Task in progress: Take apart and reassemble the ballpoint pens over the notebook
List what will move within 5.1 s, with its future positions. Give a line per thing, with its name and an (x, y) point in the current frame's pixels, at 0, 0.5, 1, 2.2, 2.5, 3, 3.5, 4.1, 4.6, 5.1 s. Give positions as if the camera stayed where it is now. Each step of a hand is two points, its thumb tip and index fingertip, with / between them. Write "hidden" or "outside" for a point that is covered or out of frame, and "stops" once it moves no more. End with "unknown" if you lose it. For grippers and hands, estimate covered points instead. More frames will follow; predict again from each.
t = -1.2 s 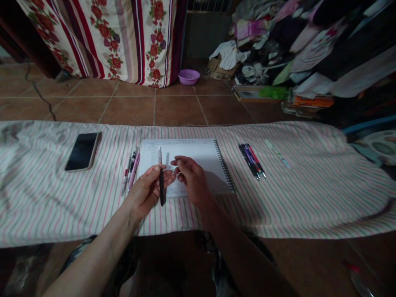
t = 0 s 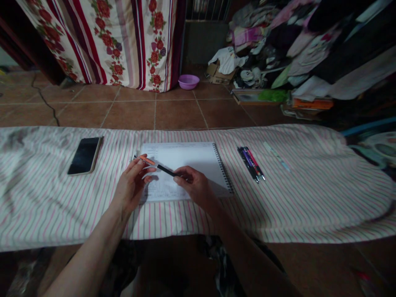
black and rose-gold ballpoint pen: (162, 168) (168, 171) (180, 170) (181, 167) (177, 165) (177, 166) (179, 167) (180, 169) (178, 167) (173, 166)
left hand: (147, 162)/(149, 157) (154, 171)/(154, 168) (170, 177)/(170, 174) (174, 177)/(175, 177) (172, 177)/(172, 176) (172, 176)/(171, 169) (172, 177)/(173, 170) (171, 176)/(176, 167) (172, 174)/(173, 169) (169, 173)/(170, 168)
right hand: (175, 178)/(174, 175) (182, 172)/(184, 166) (189, 166)/(188, 162) (183, 162)/(185, 159) (182, 162)/(180, 156) (177, 164)/(179, 158) (176, 164)/(180, 168) (178, 161)/(182, 171) (172, 165)/(177, 173) (173, 166)/(171, 163)

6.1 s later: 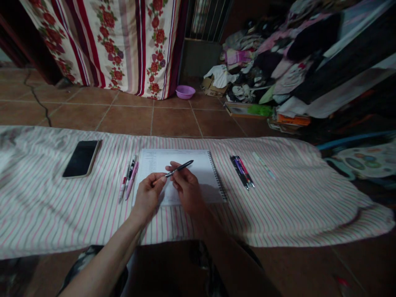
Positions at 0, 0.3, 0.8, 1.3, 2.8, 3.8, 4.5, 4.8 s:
right hand: (173, 171)/(172, 164) (171, 172)/(172, 170) (172, 172)/(172, 162) (170, 173)/(174, 173) (172, 172)/(173, 170) (176, 169)/(179, 174) (182, 168)/(181, 168) (181, 167)/(180, 167)

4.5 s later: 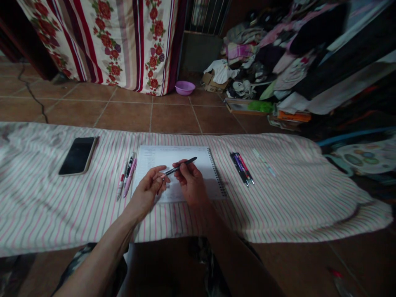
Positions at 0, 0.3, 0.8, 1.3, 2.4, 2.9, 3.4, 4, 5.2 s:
left hand: (165, 176)/(166, 168) (165, 177)/(165, 172) (166, 182)/(168, 179) (171, 184)/(175, 177) (171, 181)/(173, 176) stops

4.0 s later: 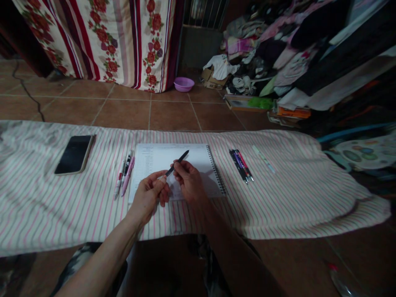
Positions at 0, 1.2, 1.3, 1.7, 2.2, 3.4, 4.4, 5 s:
black and rose-gold ballpoint pen: (171, 170) (171, 169) (171, 169) (171, 169) (170, 169) (171, 169) (169, 171) (162, 176)
left hand: (169, 177)/(169, 173) (169, 176)/(169, 173) (169, 176)/(169, 174) (168, 176)/(169, 175) (168, 177)/(169, 175) (167, 176)/(168, 173) (162, 178)/(163, 176) (156, 184)/(159, 184)

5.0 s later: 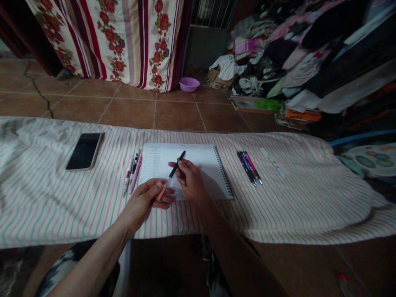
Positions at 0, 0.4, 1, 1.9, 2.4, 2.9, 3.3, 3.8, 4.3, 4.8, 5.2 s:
black and rose-gold ballpoint pen: (171, 176) (164, 177) (151, 171) (148, 169) (148, 172) (145, 172) (144, 173) (149, 171) stops
left hand: (165, 183)/(168, 184) (160, 182)/(167, 183) (154, 173)/(157, 170) (155, 171)/(156, 168) (155, 173)/(156, 168) (160, 174)/(153, 169) (160, 173)/(152, 170) (155, 171)/(156, 168) (148, 170)/(157, 167) (146, 168)/(157, 167) (151, 169)/(160, 168)
right hand: (178, 161)/(179, 163) (167, 163)/(166, 165) (173, 161)/(172, 162) (166, 174)/(169, 172) (169, 172)/(171, 168) (168, 172)/(169, 169) (167, 173)/(168, 170) (173, 169)/(174, 167) (177, 166)/(177, 165) (176, 166)/(176, 160) (175, 166)/(174, 164)

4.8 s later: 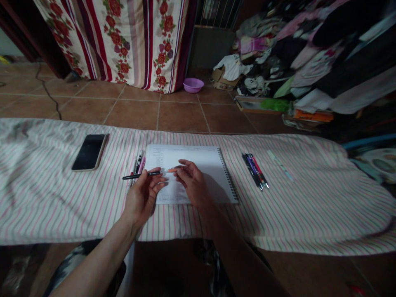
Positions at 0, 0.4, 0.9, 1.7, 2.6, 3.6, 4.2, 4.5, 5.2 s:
black and rose-gold ballpoint pen: (153, 173) (154, 174) (154, 173) (155, 173) (157, 173) (159, 173) (167, 172) (172, 181) (167, 185)
left hand: (148, 171)/(159, 170) (153, 171)/(163, 170) (153, 172)/(161, 169) (156, 173)/(155, 173) (158, 177)/(159, 170) (157, 175)/(162, 169) (149, 171)/(169, 169) (155, 172)/(175, 176) (173, 187)/(174, 185)
right hand: (178, 168)/(179, 162) (177, 168)/(177, 167) (176, 169)/(177, 167) (179, 168)/(179, 165) (178, 168)/(178, 166) (180, 167)/(180, 165) (186, 165)/(186, 162) (189, 165)/(187, 160) (177, 170)/(174, 166)

